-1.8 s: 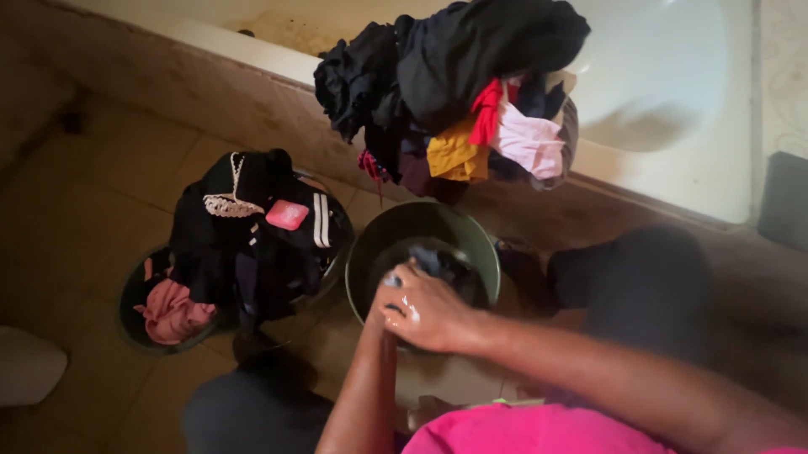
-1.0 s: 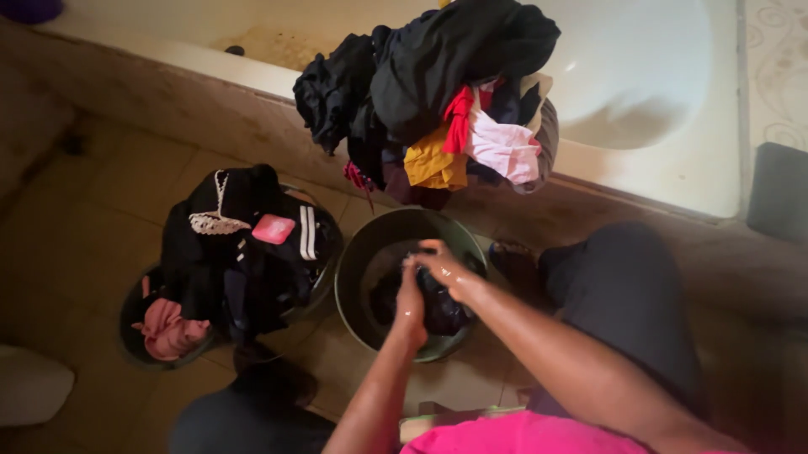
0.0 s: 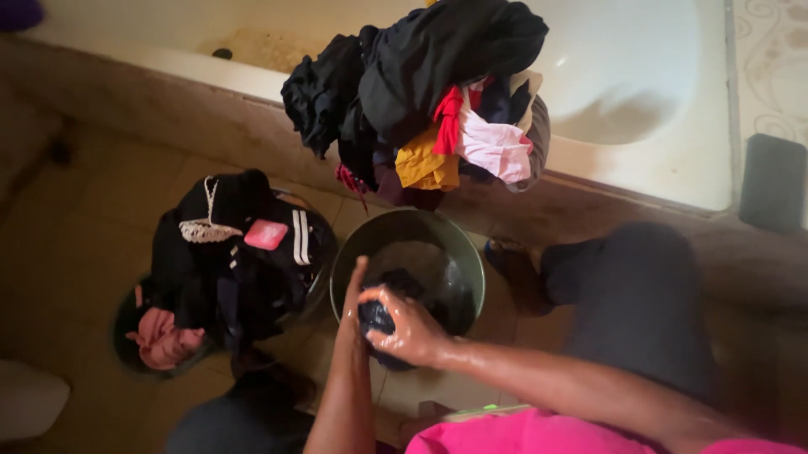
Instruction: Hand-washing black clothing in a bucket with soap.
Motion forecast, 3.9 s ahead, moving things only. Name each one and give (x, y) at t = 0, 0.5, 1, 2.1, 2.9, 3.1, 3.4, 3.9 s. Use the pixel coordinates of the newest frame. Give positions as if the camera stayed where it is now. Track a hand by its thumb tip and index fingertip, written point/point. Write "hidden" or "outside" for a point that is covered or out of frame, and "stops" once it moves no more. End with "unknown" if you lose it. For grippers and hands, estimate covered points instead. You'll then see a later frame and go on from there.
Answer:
black garment with white Beavers lettering: (385, 313) (400, 299) (410, 282) (405, 307) (393, 266) (388, 249) (371, 247) (404, 293)
left hand: (362, 259)/(390, 277) (383, 264)/(395, 266) (388, 252)/(381, 248) (381, 264)/(396, 265) (349, 268)/(336, 236) (334, 260)/(318, 238) (319, 252)/(293, 250) (398, 310)/(396, 312)
right hand: (371, 336)/(364, 299) (383, 272)/(404, 277) (424, 255)/(410, 269) (380, 265)/(385, 276) (431, 263)/(410, 225) (434, 238)/(428, 204) (421, 226)/(429, 201) (426, 306)/(407, 283)

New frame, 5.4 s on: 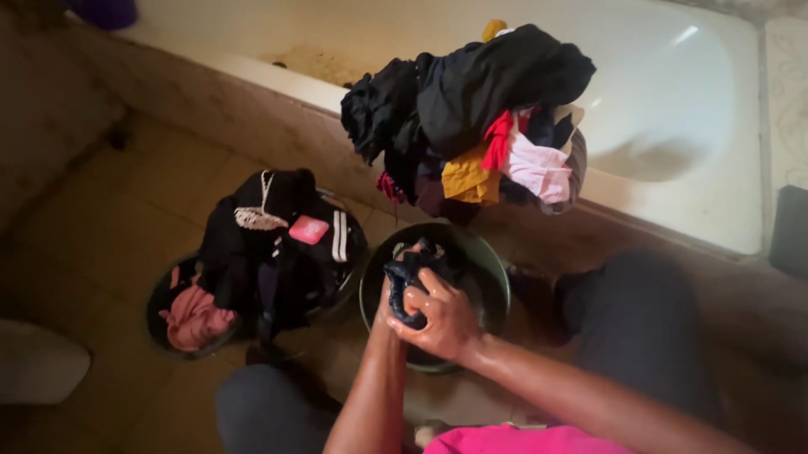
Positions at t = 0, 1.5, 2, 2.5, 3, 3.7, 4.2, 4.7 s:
black garment with white Beavers lettering: (407, 280) (430, 290) (414, 299) (437, 287) (431, 302) (414, 303) (410, 302) (431, 286)
left hand: (407, 253)/(419, 253) (420, 258)/(429, 263) (404, 270)/(416, 269) (419, 263)/(432, 265) (408, 269)/(416, 272) (403, 282)/(406, 298) (423, 263)/(432, 275) (407, 264)/(419, 273)
right hand: (390, 328)/(412, 312) (426, 254)/(446, 255) (397, 326)/(401, 292) (431, 248)/(438, 265) (418, 311)/(423, 291) (400, 306)/(394, 289) (410, 325)/(403, 305) (416, 270)/(437, 274)

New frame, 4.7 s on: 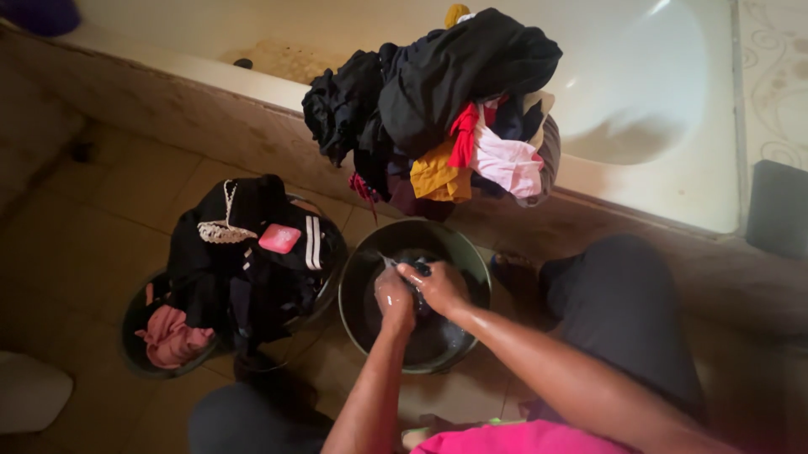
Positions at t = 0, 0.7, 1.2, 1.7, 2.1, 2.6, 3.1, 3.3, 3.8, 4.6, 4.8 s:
black garment with white Beavers lettering: (417, 288) (409, 286) (420, 289) (397, 306) (407, 300) (397, 302) (410, 302) (415, 303) (413, 257) (401, 257) (404, 259)
left hand: (392, 267)/(405, 274) (390, 281)/(398, 281) (412, 276)/(412, 271) (384, 268)/(392, 261) (388, 261)/(399, 264) (371, 259)/(362, 250) (392, 265)/(403, 272) (395, 264)/(402, 272) (373, 277)/(348, 221) (291, 241)/(279, 217) (296, 246)/(297, 219)
right hand: (400, 273)/(423, 275) (369, 326)/(381, 318) (415, 262)/(440, 258) (367, 355)/(383, 318) (391, 267)/(407, 276) (393, 276)/(398, 261) (388, 263)/(410, 280) (403, 247)/(419, 261) (432, 251)/(424, 233) (468, 197)/(466, 190) (470, 194)/(457, 196)

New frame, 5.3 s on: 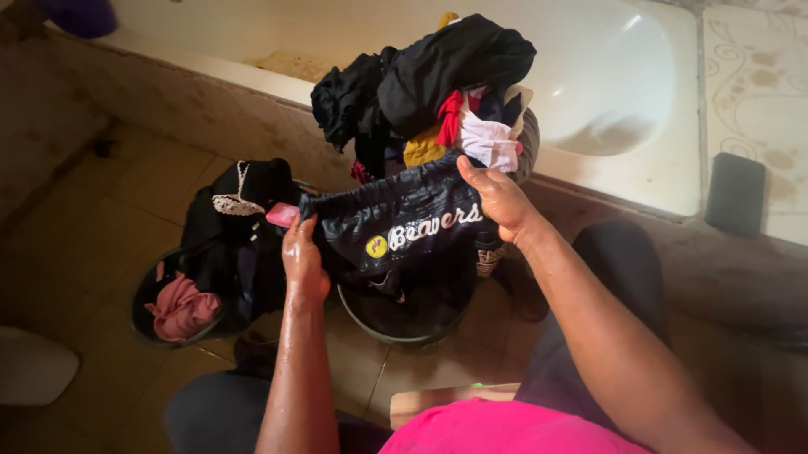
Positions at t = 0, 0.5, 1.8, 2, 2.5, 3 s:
black garment with white Beavers lettering: (401, 235) (414, 223) (413, 240) (407, 243) (424, 264) (408, 271)
left hand: (312, 217)/(321, 206) (394, 208)/(383, 184) (422, 252)/(433, 238) (427, 257)/(428, 247) (431, 285)/(453, 287) (443, 267)/(410, 259)
right hand: (467, 161)/(452, 168) (437, 174)/(396, 183) (392, 207)/(433, 165) (422, 188)/(398, 189) (441, 223)/(404, 208) (404, 228)/(415, 216)

